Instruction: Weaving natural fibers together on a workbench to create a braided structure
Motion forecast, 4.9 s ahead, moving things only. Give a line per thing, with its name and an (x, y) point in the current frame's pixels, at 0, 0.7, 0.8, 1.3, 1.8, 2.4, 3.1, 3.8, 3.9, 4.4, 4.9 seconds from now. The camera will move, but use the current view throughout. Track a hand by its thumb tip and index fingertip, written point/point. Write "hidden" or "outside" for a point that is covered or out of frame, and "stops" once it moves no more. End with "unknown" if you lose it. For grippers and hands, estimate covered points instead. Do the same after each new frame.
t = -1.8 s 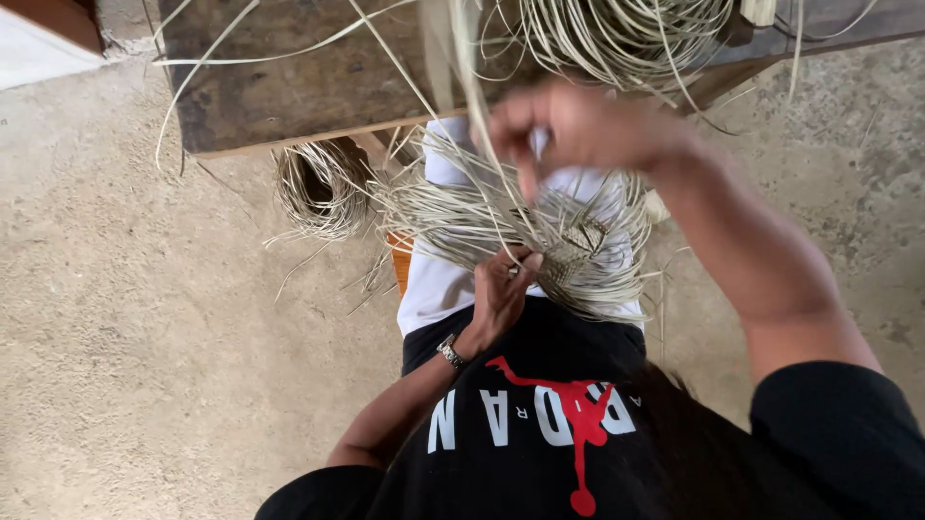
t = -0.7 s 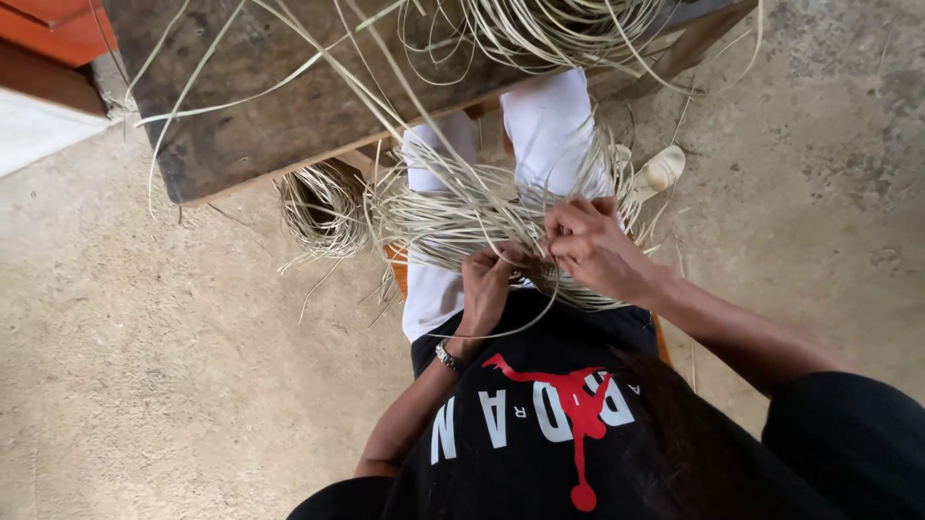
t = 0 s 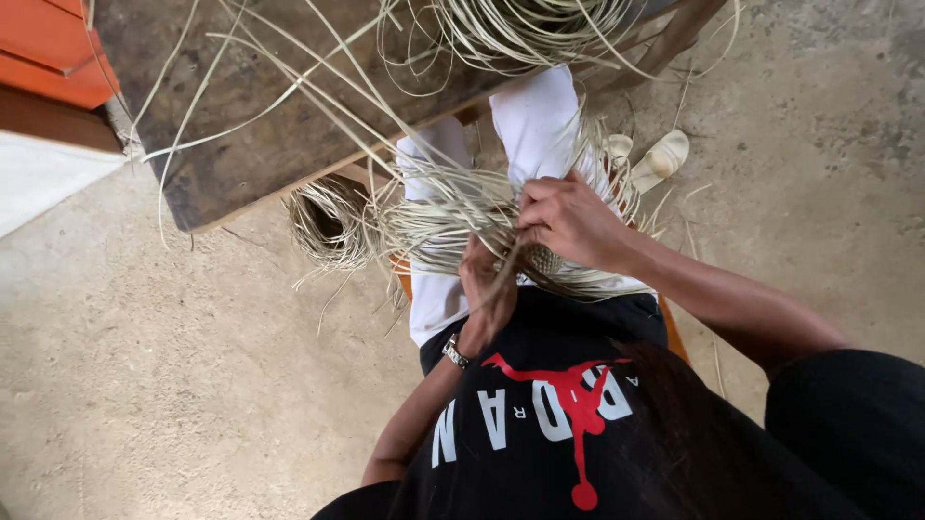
left hand: (516, 246)/(517, 251) (520, 248)/(519, 257) (516, 254)/(514, 259) (533, 245)/(534, 253) (535, 249)/(531, 254) (533, 233)/(536, 251) (538, 243)/(541, 267) (549, 224)/(544, 240) (543, 220)/(544, 230) (532, 220)/(532, 225) (537, 213)/(522, 241)
right hand: (516, 246)/(531, 239) (513, 237)/(530, 235) (513, 240)/(533, 238) (535, 257)/(537, 250) (524, 242)/(538, 236) (556, 263)/(556, 268) (527, 210)/(539, 214) (550, 285)/(542, 253) (538, 310)/(532, 248) (549, 268)/(556, 277) (684, 214)/(711, 209)

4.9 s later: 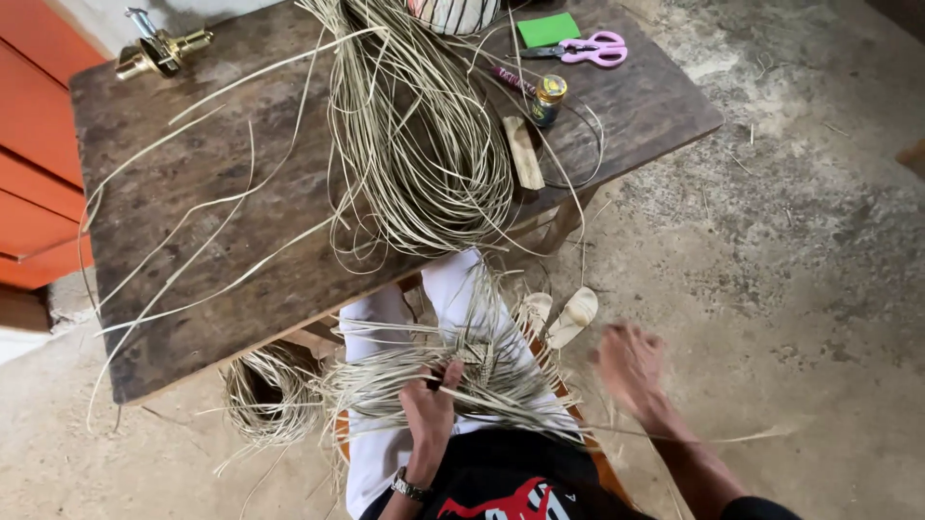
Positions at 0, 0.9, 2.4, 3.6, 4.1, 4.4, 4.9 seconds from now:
left hand: (459, 360)/(449, 386) (237, 309)/(236, 291) (461, 369)/(463, 378) (178, 258)/(163, 261) (298, 323)/(307, 320) (468, 402)/(484, 388) (437, 375)/(437, 354)
right hand: (580, 352)/(599, 346) (492, 423)/(515, 421) (457, 367)/(462, 366) (467, 425)/(480, 429) (505, 319)/(506, 319) (477, 253)/(473, 251) (456, 291)/(463, 296)

